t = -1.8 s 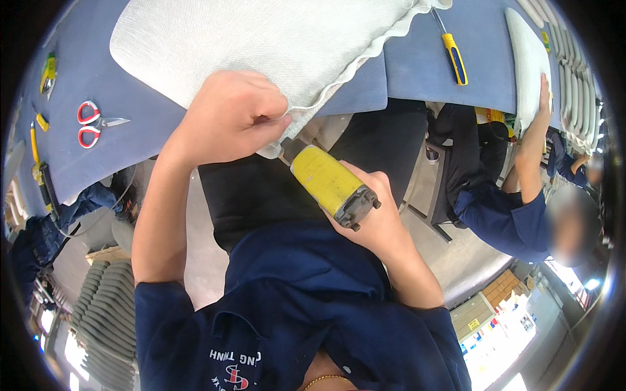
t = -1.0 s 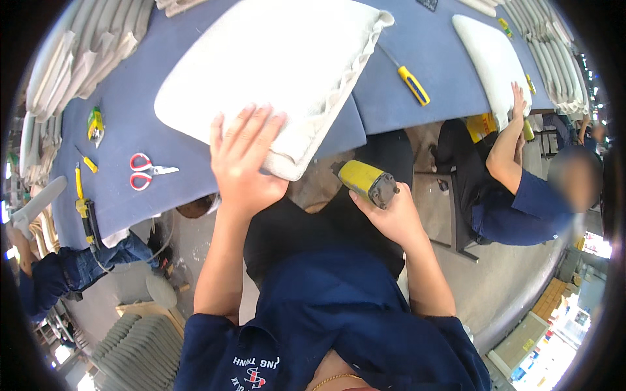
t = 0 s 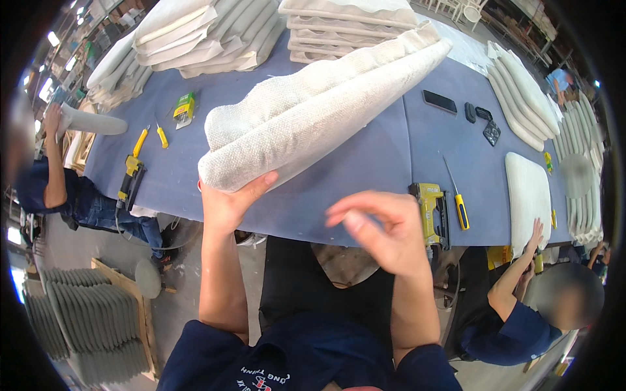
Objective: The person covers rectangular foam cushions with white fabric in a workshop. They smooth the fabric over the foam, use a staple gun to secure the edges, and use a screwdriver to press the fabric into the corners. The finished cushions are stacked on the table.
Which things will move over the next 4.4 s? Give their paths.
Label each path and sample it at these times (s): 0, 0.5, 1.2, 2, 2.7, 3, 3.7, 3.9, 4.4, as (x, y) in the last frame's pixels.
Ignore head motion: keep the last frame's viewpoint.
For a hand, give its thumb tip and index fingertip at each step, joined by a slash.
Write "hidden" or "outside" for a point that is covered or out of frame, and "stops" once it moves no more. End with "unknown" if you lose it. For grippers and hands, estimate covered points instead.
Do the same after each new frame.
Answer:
white fabric-covered cushion: (318, 117) (306, 124) (277, 121) (249, 128) (276, 152) (272, 148) (231, 145) (246, 137) (328, 135)
left hand: (273, 175)/(256, 148) (242, 190)/(228, 147) (184, 116)/(173, 83) (381, 62)/outside (216, 137)/(131, 117) (179, 145)/(145, 118) (151, 132)/(167, 94) (159, 123)/(167, 92) (130, 147)/(162, 114)
right hand: (347, 217)/(339, 209) (470, 109)/(429, 73) (330, 58)/(337, 63) (344, 67)/(357, 75) (398, 116)/(383, 112) (383, 106)/(371, 106) (251, 94)/(234, 54) (331, 68)/(324, 34) (504, 92)/(487, 81)

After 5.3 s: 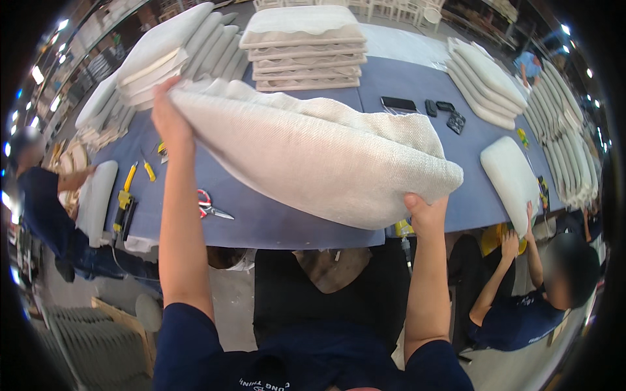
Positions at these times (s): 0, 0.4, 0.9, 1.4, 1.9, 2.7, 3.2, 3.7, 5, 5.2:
white fabric-covered cushion: (318, 156) (288, 148) (293, 140) (338, 150) (305, 151) (289, 200) (314, 182) (293, 188) stops
left hand: (154, 93)/(177, 80) (436, 177)/(446, 128) (414, 114)/(396, 45) (262, 89)/(228, 53) (192, 141)/(211, 142) (188, 182)/(213, 177) (194, 201)/(219, 191) (207, 195)/(200, 185) (282, 240)/(293, 243) (283, 240)/(293, 239)
right hand: (401, 197)/(414, 160) (408, 197)/(422, 158) (419, 183)/(431, 151) (396, 200)/(416, 169) (403, 189)/(406, 174) (425, 175)/(397, 168) (435, 155)/(414, 146) (359, 255)/(365, 232) (418, 343)/(399, 329) (417, 345)/(403, 324)

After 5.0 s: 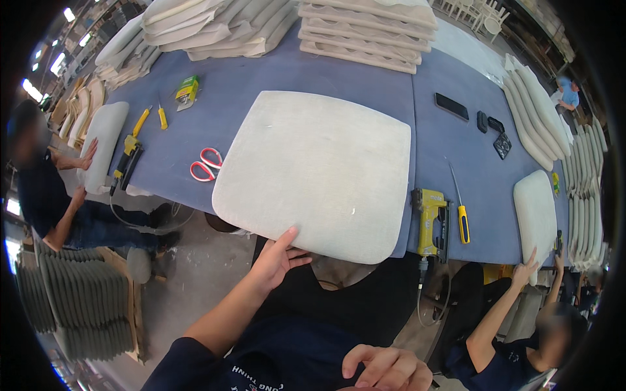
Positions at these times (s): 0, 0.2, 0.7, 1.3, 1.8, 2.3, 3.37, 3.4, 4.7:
white fabric-covered cushion: (315, 174) (314, 174) (324, 185) stops
left hand: (292, 228)/(303, 230) (294, 228)/(304, 226) (330, 250)/(333, 247) (327, 199)/(323, 197) (317, 181)/(314, 182) stops
right hand: outside outside outside outside outside/(424, 369) outside/(414, 371) outside/(412, 367) outside/(410, 369) (385, 368)/(404, 309)

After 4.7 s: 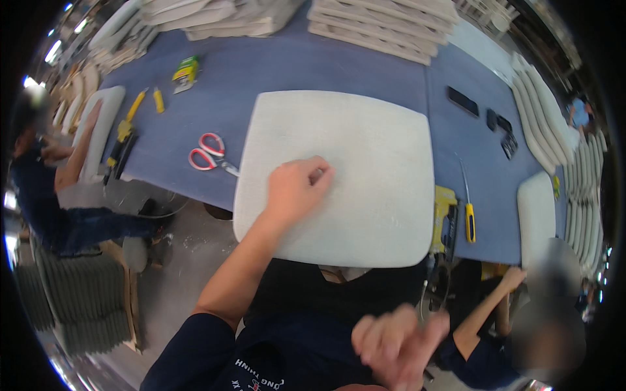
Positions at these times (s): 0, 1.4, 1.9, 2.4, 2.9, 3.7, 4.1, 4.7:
long yellow-handled screwdriver: (469, 210) (469, 206) (429, 226) (388, 211) (385, 211) (380, 211) (389, 206) (390, 281)
right hand: (408, 378)/(431, 323) (465, 225)/(476, 212) (426, 243)/(440, 229) (392, 232)/(401, 215) (389, 232)/(397, 212) (379, 238)/(388, 212) (394, 233)/(399, 206) (395, 295)/(395, 279)

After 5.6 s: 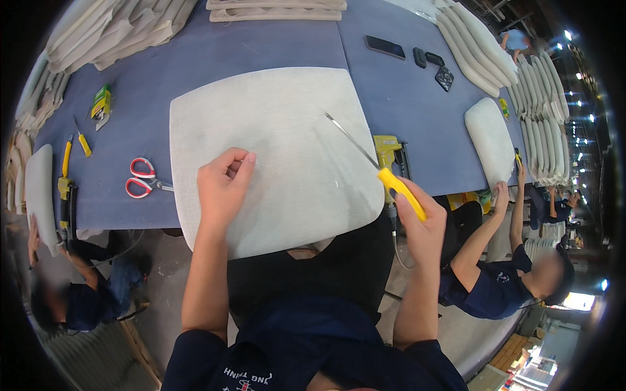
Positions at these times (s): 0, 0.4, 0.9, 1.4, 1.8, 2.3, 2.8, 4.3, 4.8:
long yellow-handled screwdriver: (388, 179) (377, 171) (379, 165) (366, 177) (362, 175) (360, 180) (360, 179) (348, 206) (258, 175)
left hand: (250, 157)/(248, 162) (251, 157)/(249, 163) (251, 158)/(248, 164) (251, 157)/(248, 163) (251, 157)/(248, 162) (251, 158)/(248, 163) (251, 158)/(248, 163) (318, 236)/(317, 197) (266, 205)/(249, 170)
right hand: (397, 198)/(399, 182) (384, 184)/(388, 169) (387, 183)/(390, 163) (370, 191)/(372, 176) (381, 187)/(363, 184) (366, 197)/(364, 193) (377, 186)/(362, 184) (352, 216)/(334, 205) (295, 186)/(289, 162)

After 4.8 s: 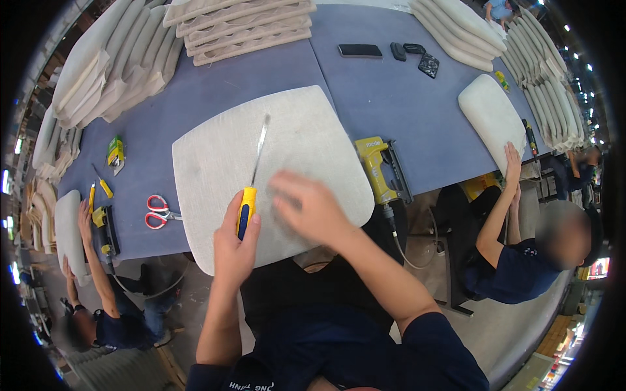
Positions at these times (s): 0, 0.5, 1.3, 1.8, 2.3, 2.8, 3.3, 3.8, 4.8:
long yellow-handled screwdriver: (249, 195) (260, 191) (264, 185) (267, 190) (267, 191) (176, 222) (214, 210) (273, 122) (287, 105)
left hand: (259, 220)/(242, 193) (256, 210)/(255, 186) (255, 210)/(268, 185) (270, 203)/(260, 189) (267, 196)/(268, 192) (188, 224)/(191, 220) (229, 222)/(220, 206) (276, 149)/(268, 114) (285, 118)/(280, 97)
right hand: (281, 201)/(276, 180) (306, 155)/(306, 135) (316, 149)/(310, 134) stops

